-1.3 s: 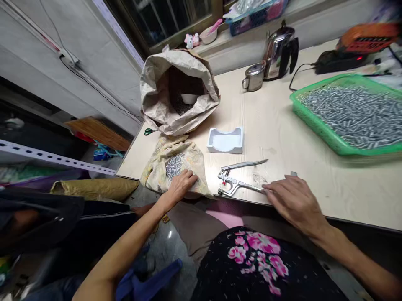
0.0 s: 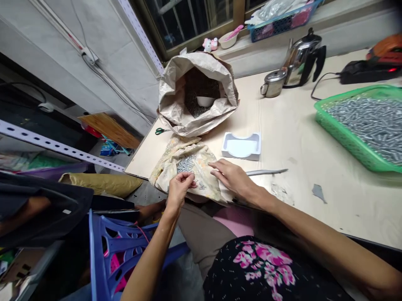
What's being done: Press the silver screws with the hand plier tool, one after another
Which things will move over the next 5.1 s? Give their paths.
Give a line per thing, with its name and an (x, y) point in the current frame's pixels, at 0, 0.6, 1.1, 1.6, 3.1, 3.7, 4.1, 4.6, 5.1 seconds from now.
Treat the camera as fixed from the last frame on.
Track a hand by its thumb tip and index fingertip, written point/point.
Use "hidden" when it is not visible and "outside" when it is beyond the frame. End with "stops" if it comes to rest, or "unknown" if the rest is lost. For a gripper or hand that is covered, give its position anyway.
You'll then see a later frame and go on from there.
silver hand press pliers: (259, 176) (259, 176) (252, 183) (263, 180) (263, 183) (268, 180) (263, 176) (267, 181) (260, 179)
small silver screw: (193, 174) (248, 184) (237, 184) (249, 191) (252, 195) stops
left hand: (196, 175)/(192, 176) (256, 187)/(249, 188) (242, 186)/(235, 185) (256, 191)/(247, 193) (259, 198)/(248, 198) (261, 197)/(250, 198) (261, 198)/(251, 198) (260, 195)/(256, 197) (292, 205)/(297, 205)
right hand: (212, 172)/(205, 166) (252, 182)/(246, 183) (266, 196)/(263, 192) (287, 193)/(279, 196) (274, 161)/(269, 165) (269, 174)/(264, 176) (261, 194)/(257, 197) (273, 180)/(261, 179) (277, 162)/(276, 168)

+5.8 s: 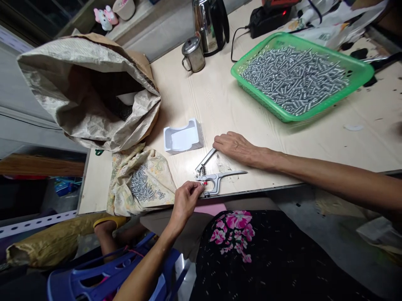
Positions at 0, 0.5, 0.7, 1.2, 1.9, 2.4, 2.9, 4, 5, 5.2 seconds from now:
silver hand press pliers: (212, 172) (215, 172) (216, 172) (218, 171) (228, 172) (230, 166) (212, 165) (212, 167) (210, 168) (205, 171)
small silver screw: (203, 186) (206, 189) (207, 188) (207, 187) hidden hidden hidden (185, 155) (189, 135) (189, 135)
left hand: (203, 186)/(203, 190) (210, 188)/(204, 195) (212, 189)/(201, 195) (214, 188)/(202, 193) (230, 185)/(228, 163) (234, 169)/(227, 165) (241, 184)/(239, 169) (183, 157)/(181, 159) (158, 186)/(160, 188) (169, 177)/(171, 179)
right hand: (221, 145)/(220, 152) (225, 143)/(223, 149) (225, 143)/(224, 149) (232, 182)/(223, 147) (233, 179)/(232, 166) (234, 166)/(238, 168) (235, 150)/(235, 147) (233, 142)/(229, 143) (232, 143)/(230, 140) (215, 165)/(209, 160)

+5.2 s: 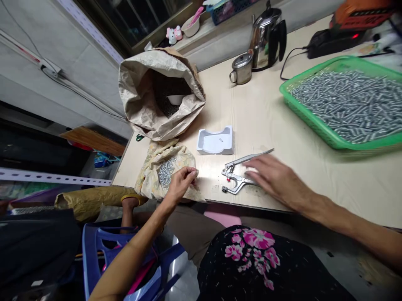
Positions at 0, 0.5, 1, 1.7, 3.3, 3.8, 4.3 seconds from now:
silver hand press pliers: (238, 172) (238, 172) (238, 172) (242, 171) (239, 178) (267, 183) (266, 187)
small silver screw: (197, 171) (209, 181) (177, 180) (228, 181) (227, 192) hidden hidden
left hand: (198, 172)/(197, 175) (215, 183)/(208, 181) (179, 181)/(177, 179) (230, 181)/(225, 183) (234, 192)/(224, 196) unknown
right hand: (247, 171)/(240, 165) (207, 176)/(208, 180) (183, 175)/(181, 177) (260, 185)/(257, 183) (258, 187)/(250, 166) (258, 178)/(257, 169) (262, 178)/(260, 182)

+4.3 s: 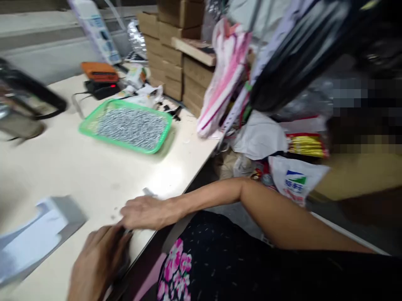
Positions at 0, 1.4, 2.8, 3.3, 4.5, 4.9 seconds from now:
silver hand press pliers: (124, 238) (106, 252) (106, 250) (105, 249) (108, 251) (123, 231)
left hand: (131, 231)/(129, 226) outside (104, 274)/(108, 287) (107, 276)/(110, 286) (110, 272)/(104, 272) (133, 237)/(115, 216)
right hand: (131, 222)/(135, 224) (131, 240)/(136, 238) (131, 233)/(136, 238) (133, 232)/(137, 239) (132, 235)/(123, 225) (141, 229)/(130, 216)

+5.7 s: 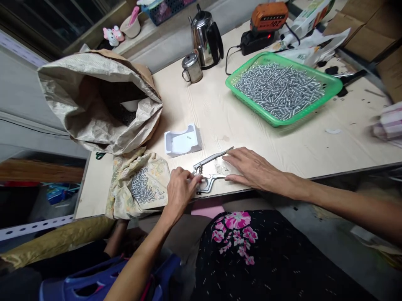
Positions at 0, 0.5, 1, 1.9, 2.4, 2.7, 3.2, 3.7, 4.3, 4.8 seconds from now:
small silver screw: (201, 181) (194, 186) hidden hidden hidden hidden hidden hidden hidden hidden
small silver screw: hidden hidden hidden (168, 185) (200, 186) (200, 186) (200, 187) (200, 188) (202, 187) (205, 186)
left hand: (202, 176)/(196, 179) (191, 186)/(189, 192) (154, 181)/(156, 185) (169, 186)/(170, 186) (202, 183)/(197, 191) (203, 184)/(198, 190) (205, 185)/(199, 191) (203, 188)/(198, 194) (207, 188)/(199, 194) (206, 188)/(202, 193)
right hand: (227, 178)/(223, 162) (225, 176)/(226, 180) (225, 179)/(227, 182) (225, 177)/(227, 181) (226, 176)/(226, 181) (226, 175)/(226, 180) (222, 173)/(224, 175) (216, 146)/(216, 153) (216, 144)/(214, 150) (219, 144)/(216, 151)

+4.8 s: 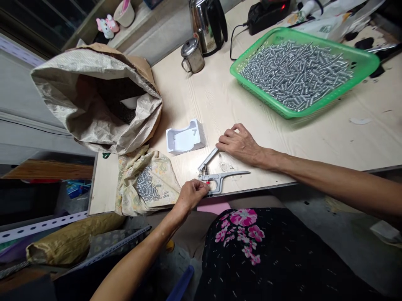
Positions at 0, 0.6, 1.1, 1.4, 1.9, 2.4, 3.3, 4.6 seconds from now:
silver hand press pliers: (215, 171) (214, 171) (218, 170) (227, 168) (226, 167) (213, 170) (218, 167) (217, 168)
left hand: (210, 188)/(206, 193) (212, 187)/(207, 190) (221, 182)/(216, 167) (227, 177)/(227, 157) (225, 172)/(223, 161) (209, 184)/(202, 192) (152, 180)/(154, 184) (209, 182)/(209, 186)
right hand: (223, 140)/(220, 148) (228, 179)/(217, 152) (228, 175)/(219, 158) (236, 174)/(231, 158) (231, 168)/(229, 163) (225, 175)/(226, 175) (233, 171)/(235, 173) (235, 170)/(235, 175)

